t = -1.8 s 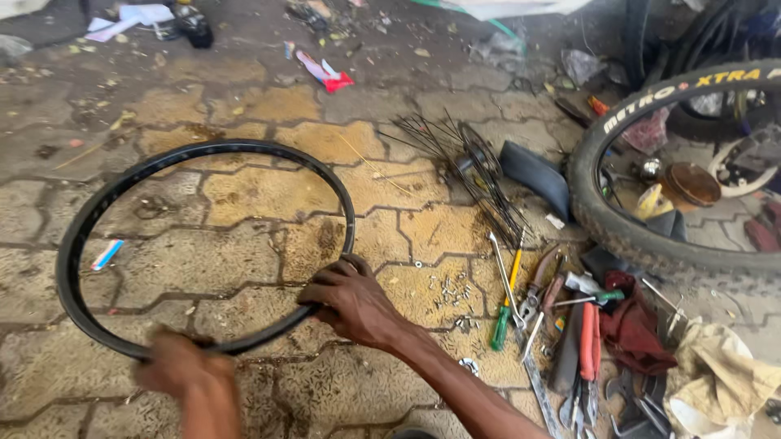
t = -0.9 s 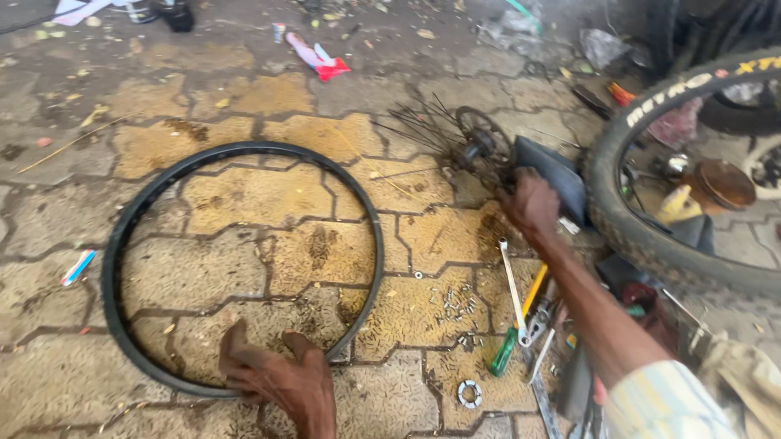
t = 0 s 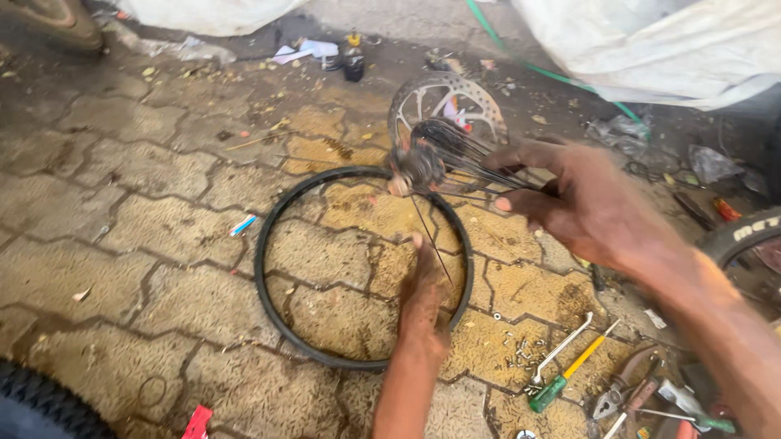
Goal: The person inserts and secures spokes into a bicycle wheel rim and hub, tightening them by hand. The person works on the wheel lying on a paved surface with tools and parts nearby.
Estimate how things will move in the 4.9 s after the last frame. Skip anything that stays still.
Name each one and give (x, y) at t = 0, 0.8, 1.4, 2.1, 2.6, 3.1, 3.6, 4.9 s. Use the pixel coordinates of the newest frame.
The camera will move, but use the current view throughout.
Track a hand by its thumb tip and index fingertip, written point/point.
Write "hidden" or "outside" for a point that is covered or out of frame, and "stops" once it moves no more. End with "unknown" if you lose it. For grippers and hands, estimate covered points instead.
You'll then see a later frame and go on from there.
wheel hub with spokes and brake disc: (430, 146) (385, 233) (376, 243) (366, 244) stops
left hand: (414, 248)/(430, 265) (331, 193)/(299, 214) (343, 207)/(312, 216) (382, 264)/(376, 262) (371, 267)/(369, 262) (384, 267)/(364, 264) (387, 273)/(379, 280) (389, 270)/(387, 273)
right hand: (497, 207)/(487, 167) (417, 322)/(419, 298) (389, 319)/(393, 320) (400, 303)/(383, 305) (389, 309)/(386, 311) (387, 311)/(383, 303) (404, 295)/(390, 297) (396, 308)/(387, 295)

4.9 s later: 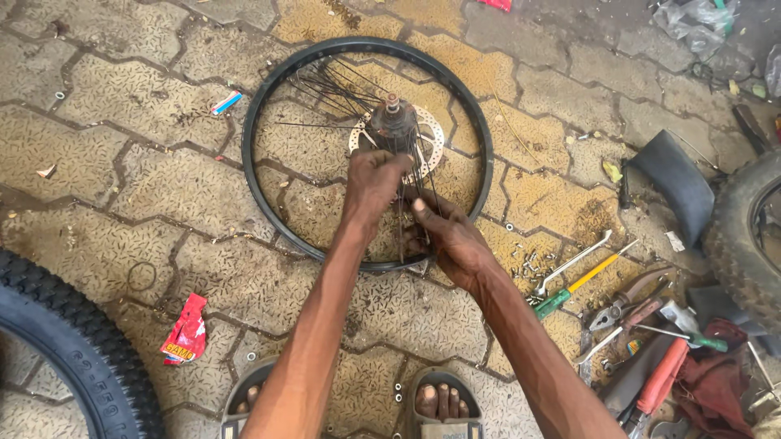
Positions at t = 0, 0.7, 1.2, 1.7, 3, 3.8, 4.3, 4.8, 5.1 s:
silver L-shaped socket wrench: (574, 260) (574, 260) (574, 260) (574, 260) (574, 260) (576, 260) (645, 248) stops
left hand: (410, 163)/(406, 167) (405, 177)/(406, 180) (406, 177)/(405, 176) (398, 174)/(392, 187) (414, 145)/(420, 144) (423, 141)/(425, 145) (414, 134)/(417, 138) (397, 137)/(401, 137) (403, 146)/(395, 146)
right hand: (416, 206)/(405, 191) (417, 203)/(407, 191) (422, 199)/(414, 193) (426, 197)/(419, 191) (443, 217)/(429, 206) (580, 254)/(599, 244) (490, 228)/(488, 212) (434, 194)/(424, 182) (421, 193)/(408, 183)

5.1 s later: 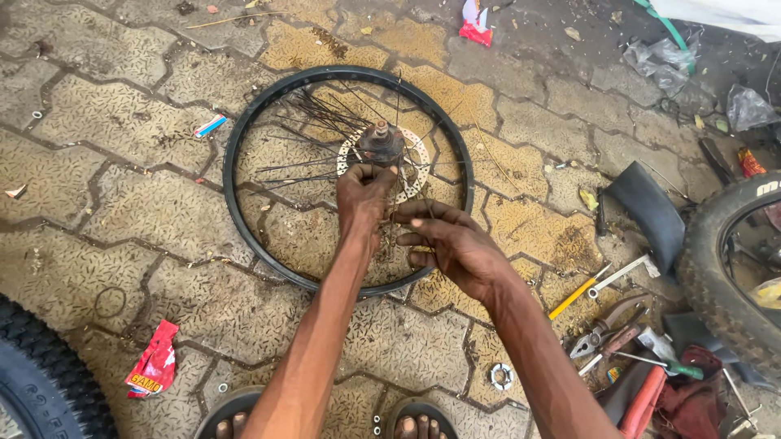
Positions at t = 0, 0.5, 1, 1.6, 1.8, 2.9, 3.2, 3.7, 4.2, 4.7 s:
handful of small metal spoke nipples: (524, 290) (524, 290) (524, 290) (524, 290) (524, 290) (527, 299) (519, 298) (529, 311) (557, 296) hidden
left hand: (395, 173)/(387, 173) (384, 167)/(383, 164) (386, 163)/(378, 159) (423, 172)/(424, 178) (419, 173)/(419, 178) (441, 182)/(430, 182) (440, 181)/(430, 185) (438, 181)/(429, 184) (434, 180)/(425, 182) (419, 171)/(419, 178)
right hand: (413, 221)/(400, 211) (457, 207)/(449, 206) (447, 211)/(439, 213) (470, 178)/(411, 188) (459, 209)/(422, 216) (490, 288)/(545, 267) (505, 292)/(503, 282) (520, 321)/(517, 301) (564, 292)/(561, 287) (461, 222)/(458, 230)

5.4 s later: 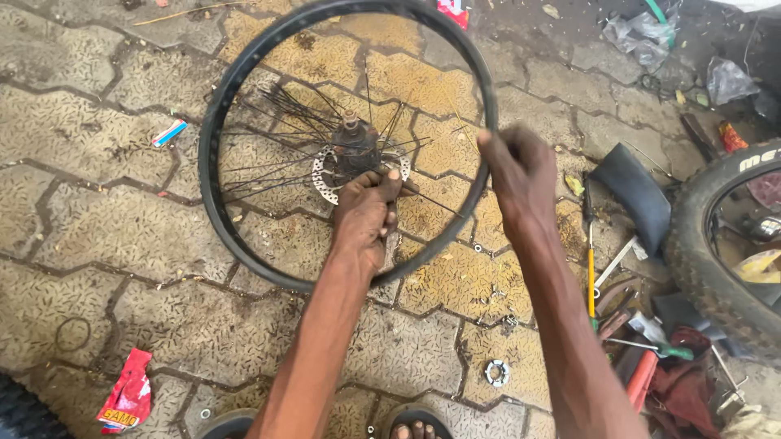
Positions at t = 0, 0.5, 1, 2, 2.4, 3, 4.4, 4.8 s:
black bicycle rim: (348, 144) (349, 169) (348, 167) (342, 163) (340, 159) (344, 153) (348, 169) (345, 169)
wheel hub with spokes and brake disc: (356, 150) (356, 147) (368, 146) (380, 149) (384, 150) (390, 145) stops
left hand: (401, 173)/(402, 177) (419, 181)/(405, 173) (432, 173)/(441, 187) (440, 178)/(449, 186) (447, 180)/(454, 191) (456, 211)/(458, 221) (440, 196)/(437, 207) (438, 199)/(435, 208)
right hand: (487, 135)/(490, 158) (507, 199)/(506, 204) (521, 191)/(527, 201) (528, 184)/(524, 193) (523, 183)/(516, 188) (525, 189)/(511, 188) (494, 223)/(496, 215) (497, 211)/(487, 208)

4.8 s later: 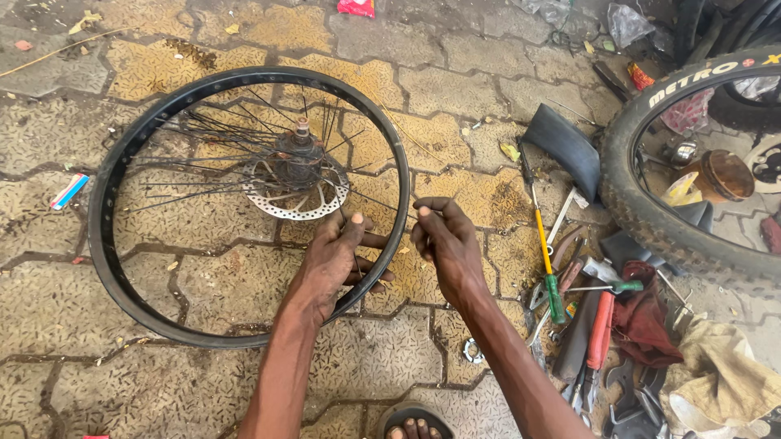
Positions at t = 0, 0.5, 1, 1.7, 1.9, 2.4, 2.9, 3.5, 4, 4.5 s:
black bicycle rim: (249, 206) (253, 208) (256, 214) (272, 227) (277, 221) (274, 217) (264, 216) stops
left hand: (360, 214)/(365, 221) (353, 204)/(367, 221) (374, 233)/(375, 227) (411, 217)/(413, 214) (411, 205)/(416, 217) (415, 204)/(410, 207) (408, 202)/(400, 203) stops
right hand: (425, 212)/(417, 210) (438, 205)/(418, 215) (429, 205)/(422, 202) (458, 249)/(449, 239) (463, 243)/(457, 246) (458, 244)/(455, 241) (443, 243)/(441, 233) (438, 243)/(441, 233) (438, 241)/(438, 231) (436, 223)/(428, 216)

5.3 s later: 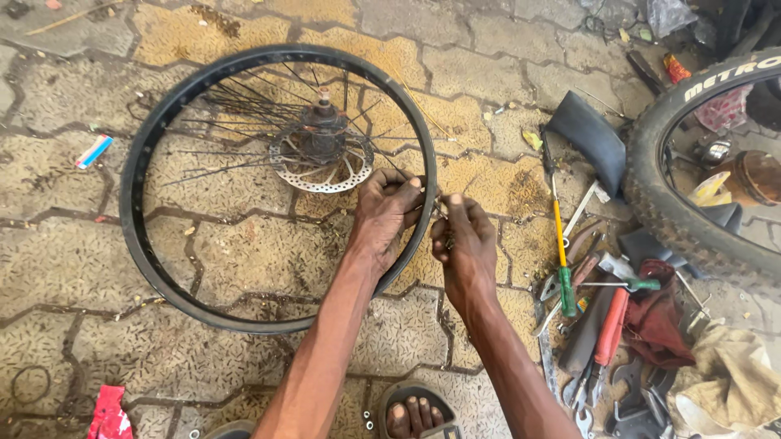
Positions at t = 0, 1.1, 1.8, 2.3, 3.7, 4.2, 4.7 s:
black bicycle rim: (277, 188) (290, 190) (311, 180) (322, 185) (320, 188) (317, 186) (314, 178)
wheel hub with spokes and brake disc: (322, 138) (308, 147) (310, 147) (320, 141) (338, 152) (338, 148) (339, 144)
left hand: (418, 182)/(410, 180) (328, 161)/(304, 124) (277, 118)/(276, 106) (270, 131)/(273, 114) (339, 184)/(334, 194) (320, 193)/(329, 182) (422, 202)/(399, 190)
right hand: (455, 203)/(444, 205) (412, 237)/(405, 232) (442, 202)/(433, 202) (452, 197)/(445, 196) (452, 193)/(443, 192) (451, 192)/(442, 194) (452, 182)/(443, 190)

